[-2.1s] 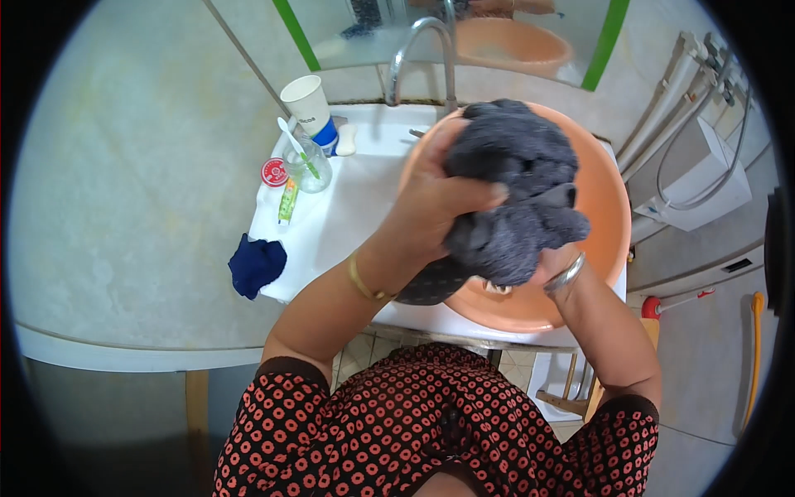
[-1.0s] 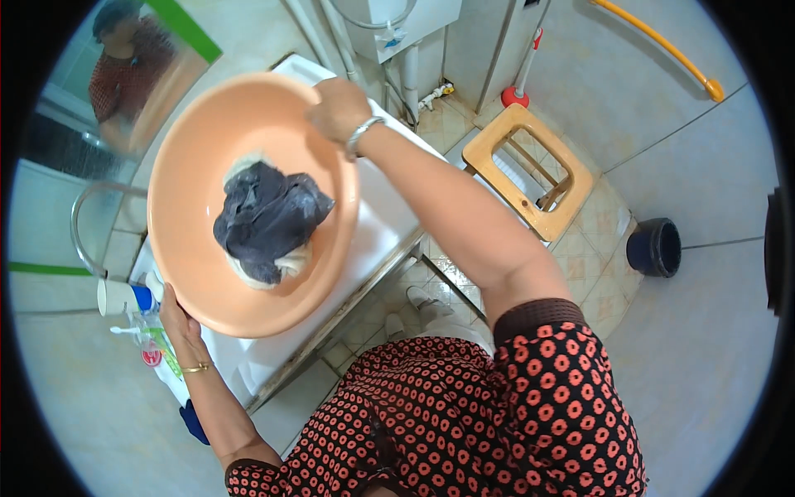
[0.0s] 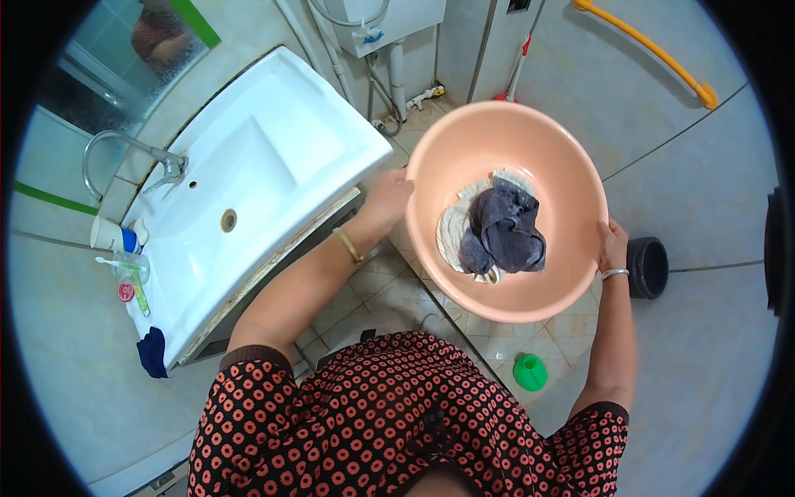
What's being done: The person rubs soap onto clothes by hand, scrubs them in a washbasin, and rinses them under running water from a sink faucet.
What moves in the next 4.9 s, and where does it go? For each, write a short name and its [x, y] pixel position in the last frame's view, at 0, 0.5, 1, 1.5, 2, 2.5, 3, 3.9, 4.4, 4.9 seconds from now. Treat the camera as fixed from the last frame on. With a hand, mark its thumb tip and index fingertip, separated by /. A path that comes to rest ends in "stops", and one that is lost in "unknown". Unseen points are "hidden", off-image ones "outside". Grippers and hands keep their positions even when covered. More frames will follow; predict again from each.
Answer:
peach plastic washbasin: [506, 211] [503, 206] [508, 191] [505, 173] [508, 166] stops
dark gray garment: [504, 229] [504, 229] [504, 229] [504, 229] [487, 200] [502, 209] [516, 225] [500, 211] stops
cream garment: [453, 231] [453, 231] [453, 231] [453, 231] [453, 231] [453, 231] [498, 185] [493, 181] [497, 189] [513, 168]
left hand: [416, 182]/[426, 179] [427, 175]/[432, 172] [433, 162]/[437, 158] [434, 144]/[435, 139] [485, 166]/[483, 176] [499, 186]/[497, 186] [505, 196]/[510, 195] [485, 159]/[497, 170] [496, 176]/[498, 184] [490, 165]/[492, 162]
right hand: [599, 222]/[594, 219] [582, 231]/[581, 232] [579, 212]/[577, 211] [571, 192]/[570, 192] [501, 175]/[509, 174] [518, 172]/[525, 167] [514, 178]/[516, 186] [498, 178]/[506, 180] [507, 174]/[518, 167] [524, 147]/[526, 153]

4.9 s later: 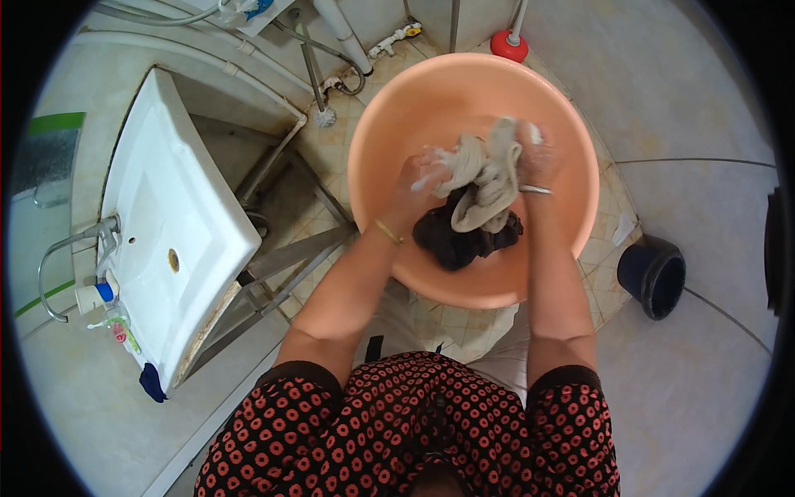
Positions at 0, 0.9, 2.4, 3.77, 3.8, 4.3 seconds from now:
dark gray garment: [457, 237] [466, 214] [459, 195] [496, 216] [495, 213] [499, 198]
cream garment: [486, 174] [474, 142] [474, 142] [460, 173] [458, 173] [430, 165]
left hand: [447, 172]/[452, 163] [453, 182]/[462, 191] [452, 167]/[461, 176] [466, 191]/[474, 183] [469, 193]/[475, 182] [460, 182]/[482, 190]
right hand: [510, 131]/[514, 138] [471, 205]/[485, 204] [467, 179]/[481, 178] [490, 166]/[501, 162] [499, 160]/[509, 155] [463, 179]/[474, 186]

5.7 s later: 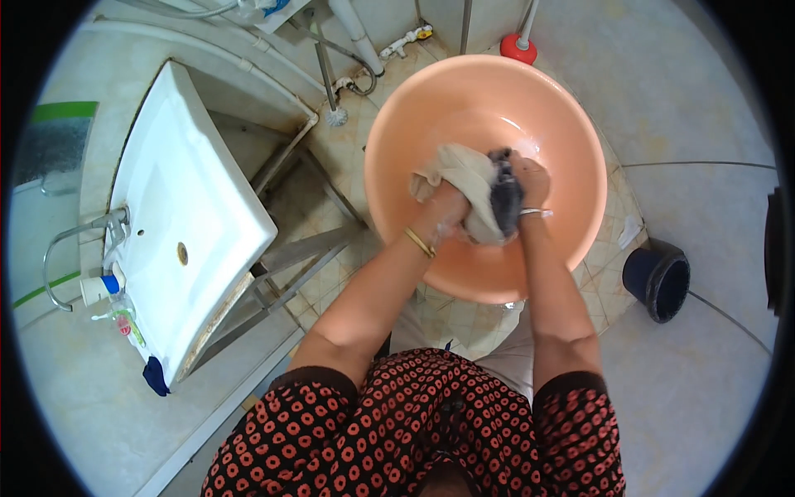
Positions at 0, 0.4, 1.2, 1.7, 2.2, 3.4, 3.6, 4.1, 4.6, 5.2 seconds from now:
dark gray garment: [504, 196] [457, 195] [456, 185] [446, 194] [475, 190] [504, 198] [481, 210] [493, 138] [480, 154] [445, 190]
cream garment: [466, 184] [454, 153] [453, 142] [453, 142] [470, 135] [509, 162] [511, 164] [518, 170] [451, 177] [495, 208]
left hand: [470, 167]/[480, 164] [443, 165]/[462, 171] [455, 178]/[461, 170] [443, 163]/[462, 166] [441, 156]/[464, 166] [484, 193]/[480, 170] [477, 174]/[478, 171] [492, 182]/[491, 170] [450, 156]/[461, 156] [455, 154]/[466, 164]
right hand: [498, 162]/[509, 174] [466, 180]/[476, 185] [462, 172]/[469, 175] [440, 175]/[455, 171] [482, 143]/[493, 132] [544, 159]/[548, 157] [515, 163]/[520, 158] [537, 171]/[544, 164] [463, 183]/[478, 165] [448, 178]/[454, 174]

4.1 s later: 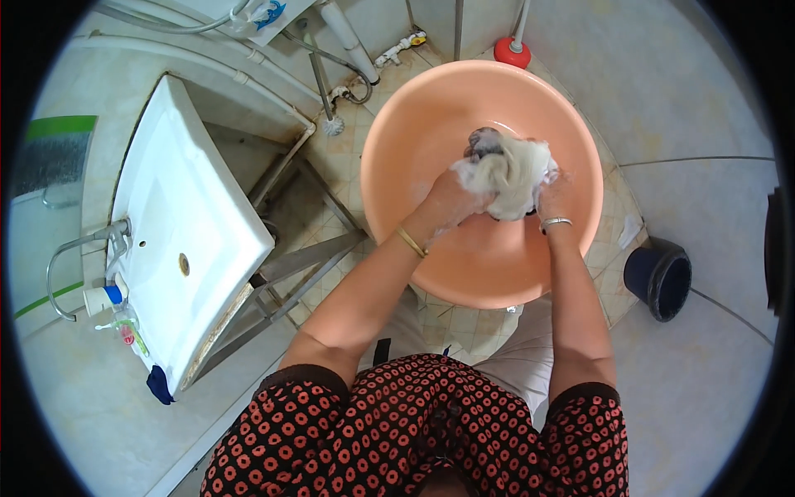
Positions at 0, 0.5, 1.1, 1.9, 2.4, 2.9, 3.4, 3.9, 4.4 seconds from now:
dark gray garment: [486, 144] [473, 160] [439, 198] [460, 224] [451, 190] [477, 179] [494, 174] [450, 219] [474, 204]
cream garment: [512, 175] [445, 184] [489, 214] [482, 203] [463, 247] [490, 228] [523, 195] [467, 158] [501, 135]
left hand: [484, 188]/[484, 176] [443, 164]/[454, 163] [448, 161]/[459, 171] [461, 174]/[472, 172] [446, 169]/[458, 161] [458, 176]/[461, 166] [470, 166]/[469, 152] [449, 161]/[443, 153] [433, 158]/[457, 156]
right hand: [531, 174]/[538, 167] [457, 190]/[472, 171] [441, 186]/[448, 181] [484, 163]/[498, 151] [453, 207]/[459, 190] [495, 178]/[498, 164] [523, 168]/[524, 157] [461, 193]/[470, 179] [497, 174]/[519, 151]

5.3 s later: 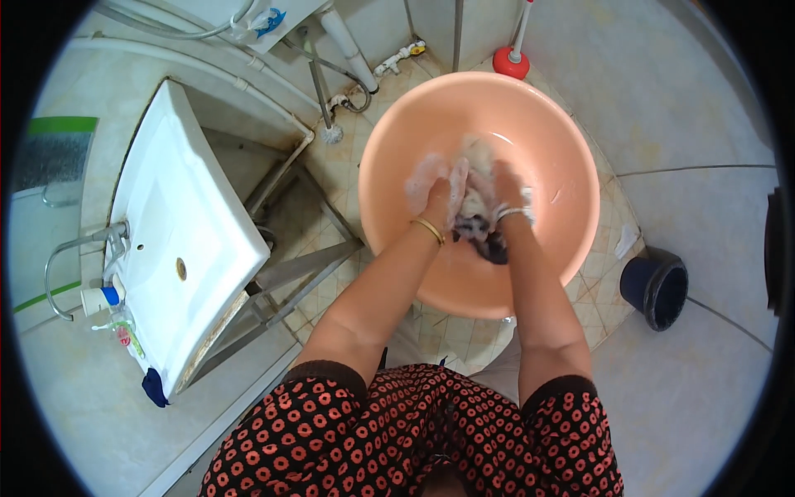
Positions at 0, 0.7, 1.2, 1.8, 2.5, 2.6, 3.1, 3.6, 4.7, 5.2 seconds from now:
dark gray garment: [479, 234] [482, 247] [518, 222] [476, 241] hidden hidden hidden [472, 201] [480, 167] [471, 205]
cream garment: [476, 174] [471, 184] [481, 188] [468, 212] [466, 203] [462, 214] [466, 212] [488, 211] [512, 166] [486, 179]
left hand: [463, 170]/[466, 176] [450, 182]/[449, 186] [440, 151]/[455, 153] [461, 197]/[471, 190] [462, 182]/[445, 181] [459, 174]/[442, 173] [454, 155]/[442, 163] [474, 194]/[459, 172] [476, 149]/[467, 149] [470, 191]/[455, 163]
right hand: [477, 175]/[499, 166] [493, 172]/[491, 160] [447, 165]/[454, 164] [475, 199]/[485, 190] [463, 208]/[468, 186] [465, 207]/[467, 185] [479, 160]/[485, 159] [497, 208]/[516, 171] [541, 132]/[529, 142] [491, 180]/[508, 157]

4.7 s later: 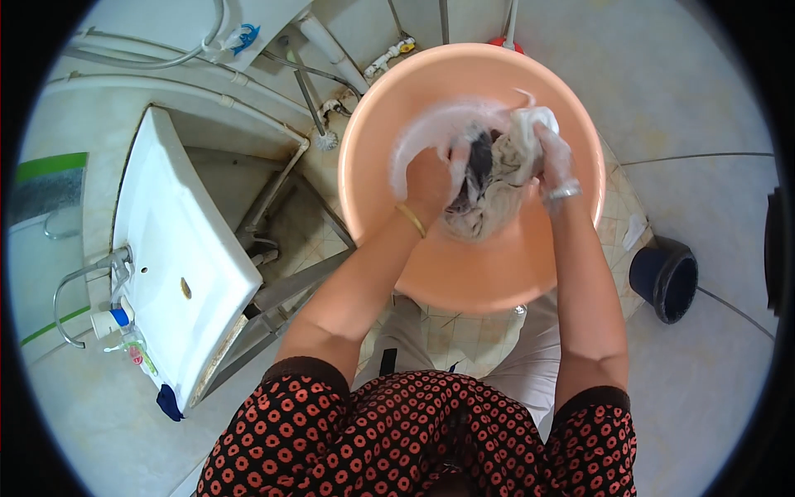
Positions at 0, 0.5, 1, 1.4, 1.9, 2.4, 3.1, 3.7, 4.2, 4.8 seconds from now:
dark gray garment: [473, 171] [467, 210] [471, 227] [479, 236] [480, 221] [441, 225] [451, 212] [486, 208] [430, 187] [480, 203]
cream garment: [507, 168] [481, 181] [503, 222] [493, 193] [467, 183] [434, 183] [427, 173] [462, 168] [462, 168] [514, 205]
left hand: [468, 154]/[458, 153] [464, 196]/[447, 167] [454, 206]/[456, 206] [458, 192]/[469, 197] [442, 168]/[436, 160] [449, 211]/[468, 213] [420, 184]/[427, 180] [441, 171]/[457, 172] [441, 179]/[457, 187] [450, 177]/[463, 185]
right hand: [536, 130]/[525, 141] [487, 182]/[503, 156] [513, 195]/[519, 187] [488, 191]/[502, 185] [509, 173]/[519, 165] [461, 213]/[473, 196] [448, 220]/[456, 198] [501, 176]/[506, 170] [467, 209]/[475, 202] [506, 172]/[523, 159]

